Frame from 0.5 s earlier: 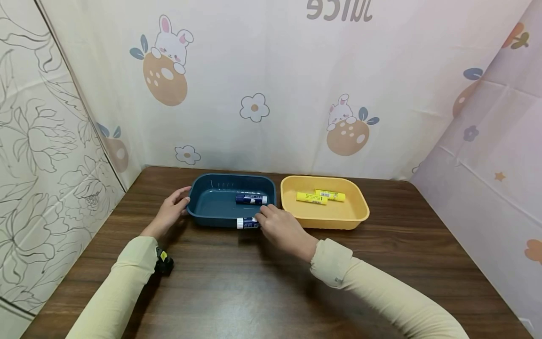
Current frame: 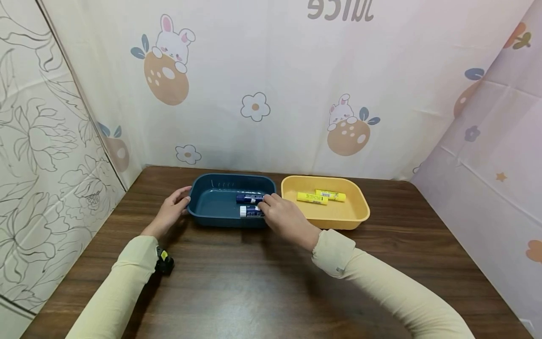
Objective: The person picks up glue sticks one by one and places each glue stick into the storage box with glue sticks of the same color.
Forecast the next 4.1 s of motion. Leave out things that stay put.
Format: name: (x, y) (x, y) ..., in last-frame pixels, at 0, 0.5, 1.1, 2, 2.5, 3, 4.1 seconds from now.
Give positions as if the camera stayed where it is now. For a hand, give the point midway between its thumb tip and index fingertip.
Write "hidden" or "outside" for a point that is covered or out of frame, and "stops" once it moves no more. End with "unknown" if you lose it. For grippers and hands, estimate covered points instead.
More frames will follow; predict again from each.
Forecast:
blue glue stick with white end: (253, 211) (250, 201) (248, 196) (243, 200) stops
right hand: (267, 210) (264, 200) (261, 194) (255, 199) (257, 199) stops

